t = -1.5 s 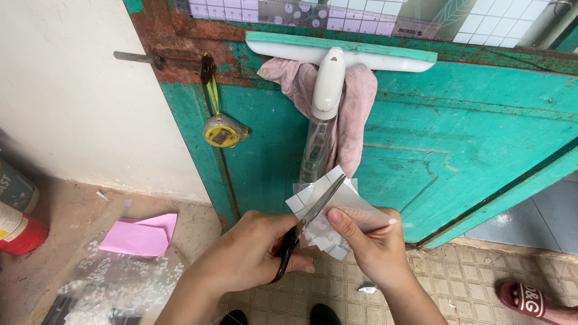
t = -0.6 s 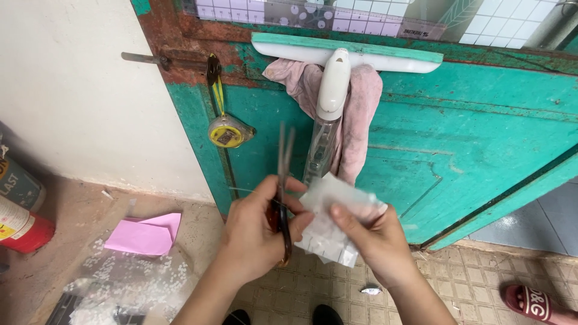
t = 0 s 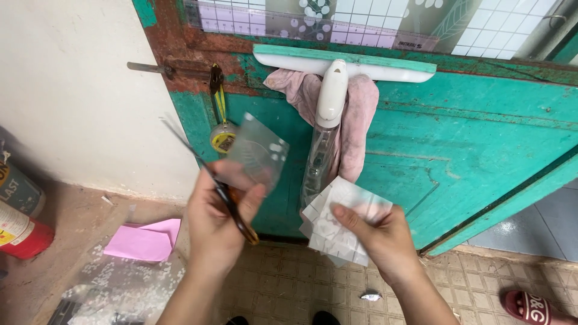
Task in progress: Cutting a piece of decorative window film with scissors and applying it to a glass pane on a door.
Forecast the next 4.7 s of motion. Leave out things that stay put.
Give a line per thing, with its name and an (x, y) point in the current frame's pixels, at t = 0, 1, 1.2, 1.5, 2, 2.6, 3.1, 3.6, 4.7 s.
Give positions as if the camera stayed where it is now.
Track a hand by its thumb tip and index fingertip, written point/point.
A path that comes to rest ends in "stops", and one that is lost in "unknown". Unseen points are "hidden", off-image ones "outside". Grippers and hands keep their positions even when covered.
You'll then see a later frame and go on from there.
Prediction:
dark-handled scissors: (221, 189) (289, 214) (282, 208) (279, 211) (266, 206) (278, 210) (312, 250) (276, 213) (271, 201)
stack of window film squares: (345, 221) (332, 228) (334, 227) (336, 243) (344, 241) (342, 239) (340, 237) (337, 232) (335, 234)
clear film square with white dots and leaf: hidden hidden hidden hidden hidden hidden (350, 218) (335, 227) (335, 232)
left hand: (264, 190)/(243, 173) (316, 244)/(306, 195) (321, 238)/(302, 194) (323, 232)/(301, 190) (312, 226)/(290, 191) (317, 231)/(300, 192) (299, 250)/(321, 226) (320, 229)/(295, 197) (319, 225)/(282, 179)
right hand: (334, 212)/(330, 211) (340, 220)/(341, 240) (340, 220)/(324, 226) (340, 232)/(334, 251) (352, 243)/(343, 234) (361, 220)/(362, 257) (383, 205)/(341, 214) (349, 221)/(337, 235) (342, 223)/(331, 230)

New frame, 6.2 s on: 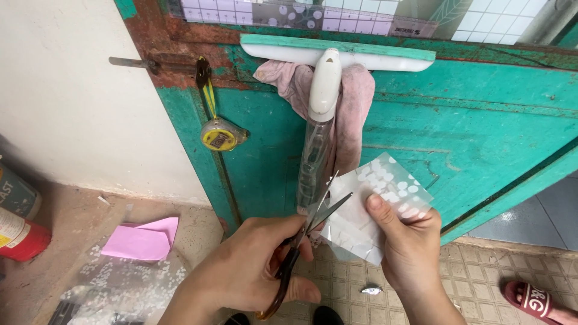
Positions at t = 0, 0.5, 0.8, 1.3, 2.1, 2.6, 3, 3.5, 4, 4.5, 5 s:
dark-handled scissors: (299, 242) (302, 240) (302, 239) (300, 236) (294, 236) (295, 232) stops
stack of window film squares: (363, 217) (358, 218) (357, 218) (359, 220) (350, 225) (346, 227) (342, 227) (339, 229) stops
clear film square with white dots and leaf: (379, 199) (373, 202) (373, 200) (375, 202) (365, 205) (359, 207) (355, 207) (351, 209) (348, 212) stops
left hand: (325, 301)/(305, 259) (329, 296)/(307, 258) (327, 294)/(305, 257) (310, 281)/(317, 238) (313, 294)/(317, 234) (311, 283)/(308, 240) (311, 288)/(299, 251) (303, 275)/(288, 249) (313, 289)/(292, 251) (313, 280)/(295, 245) (317, 285)/(297, 247)
right hand: (371, 200)/(372, 191) (365, 206)/(366, 201) (366, 206)/(368, 204) (365, 208)/(368, 202) (354, 216)/(356, 211) (348, 216)/(352, 212) (344, 217)/(349, 221) (339, 222)/(343, 219) (336, 224)/(343, 229) (334, 225)/(338, 224) (333, 226)/(338, 227)

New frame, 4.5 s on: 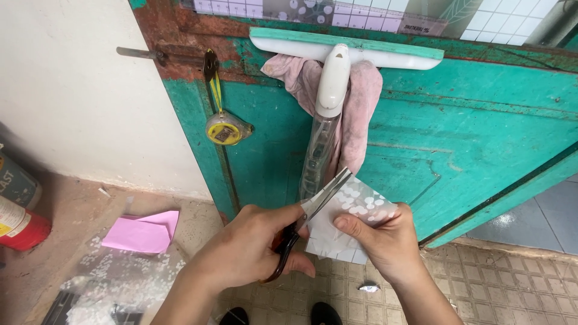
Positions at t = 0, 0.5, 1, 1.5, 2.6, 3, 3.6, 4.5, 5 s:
dark-handled scissors: (300, 224) (302, 224) (300, 222) (271, 195) (275, 191) (242, 183) (258, 190) (274, 196) (230, 180)
stack of window film squares: (340, 227) (340, 227) (335, 227) (341, 216) (327, 216) (323, 209) (316, 230) (314, 223) (322, 199)
clear film square with white dots and leaf: (350, 211) (352, 211) (346, 214) (352, 196) (330, 204) (293, 174) (309, 191) (315, 209) (273, 168)
left hand: (316, 275)/(300, 239) (321, 279)/(301, 241) (317, 270)/(302, 237) (302, 231)/(293, 175) (306, 210)/(294, 179) (281, 187)/(261, 167) (295, 208)/(282, 174) (304, 217)/(292, 179) (268, 180)/(245, 157)
right hand: (338, 221)/(342, 221) (337, 222)/(341, 223) (331, 224)/(333, 218) (339, 205)/(340, 196) (310, 217)/(317, 203) (330, 185)/(322, 198) (328, 220)/(325, 217) (312, 216)/(300, 211) (323, 197)/(318, 182)

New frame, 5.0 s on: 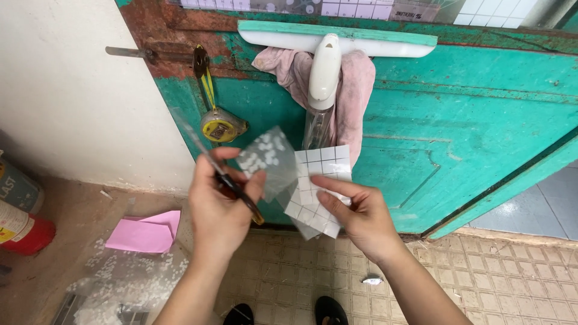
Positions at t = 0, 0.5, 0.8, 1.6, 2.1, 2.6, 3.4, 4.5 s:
dark-handled scissors: (224, 176) (214, 176) (236, 179) (224, 176) (252, 186) (233, 176) (255, 185) (271, 182)
stack of window film squares: (318, 191) (323, 189) (324, 205) (310, 193) (311, 203) (308, 191) (314, 197) (327, 208)
clear film square with white dots and leaf: (267, 162) (257, 157) (286, 183) (273, 178) (292, 191) hidden hidden (320, 184)
left hand: (262, 174)/(238, 152) (256, 173)/(230, 151) (278, 185)/(254, 153) (266, 182)/(249, 153) (290, 199)/(277, 165) (277, 189)/(252, 157) (294, 192)/(271, 165) (307, 188)/(284, 164)
right hand: (319, 190)/(313, 175) (314, 196)/(345, 147) (311, 207)/(322, 184) (317, 198)/(326, 184) (315, 212)/(316, 197) (324, 195)/(335, 174) (318, 198)/(332, 162) (332, 180)/(329, 176)

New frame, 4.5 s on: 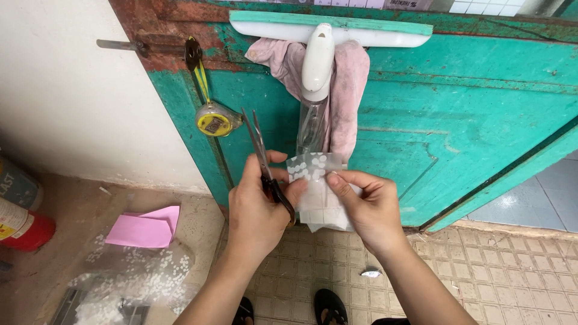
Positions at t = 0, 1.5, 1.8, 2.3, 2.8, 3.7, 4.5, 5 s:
dark-handled scissors: (267, 177) (302, 174) (289, 175) (285, 174) (278, 170) (270, 171) stops
stack of window film squares: (323, 202) (358, 184) (348, 182) (344, 179) (335, 175) (328, 178) stops
clear film square with white dots and leaf: (316, 179) (449, 106) outside outside outside outside outside outside
left hand: (303, 183)/(280, 159) (352, 191)/(328, 160) (343, 187)/(315, 160) (336, 183)/(311, 159) (332, 178)/(303, 157) (319, 178)/(295, 159) stops
right hand: (329, 175)/(326, 171) (467, 108)/(464, 113) outside outside (486, 40)/outside (472, 54)/outside (476, 54)/outside (384, 150)/(370, 135)

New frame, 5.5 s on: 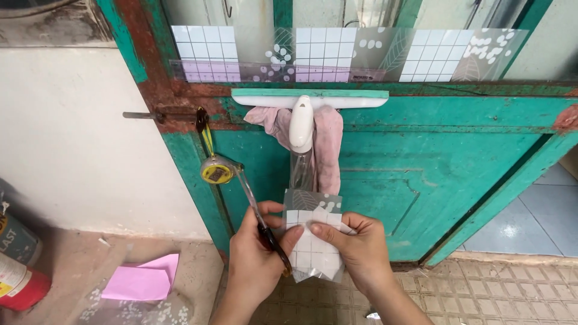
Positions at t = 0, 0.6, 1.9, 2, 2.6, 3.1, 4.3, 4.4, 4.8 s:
dark-handled scissors: (262, 226) (262, 226) (312, 261) (297, 240) (262, 227) (294, 242) (231, 229) (235, 229) (258, 235)
stack of window film squares: (313, 235) (316, 228) (331, 239) (331, 236) (339, 229) (328, 229) (348, 226) (356, 236) (335, 300)
white grid-patterned film square: (313, 238) (315, 232) hidden hidden hidden hidden (323, 248) (322, 242) (343, 260)
left hand: (299, 229)/(281, 210) (298, 235)/(279, 206) (322, 259)/(322, 235) (326, 254)/(311, 217) (310, 238)/(283, 209) (326, 248)/(298, 213) (277, 232)/(252, 208) (281, 234)/(254, 209) (306, 244)/(280, 216)
right hand: (316, 224)/(326, 232) (353, 206)/(319, 199) (344, 211)/(313, 214) (322, 228)/(307, 222) (344, 210)/(323, 204) (324, 238)/(306, 211) (338, 231)/(335, 213) (338, 234)/(337, 225) (373, 225)/(320, 251)

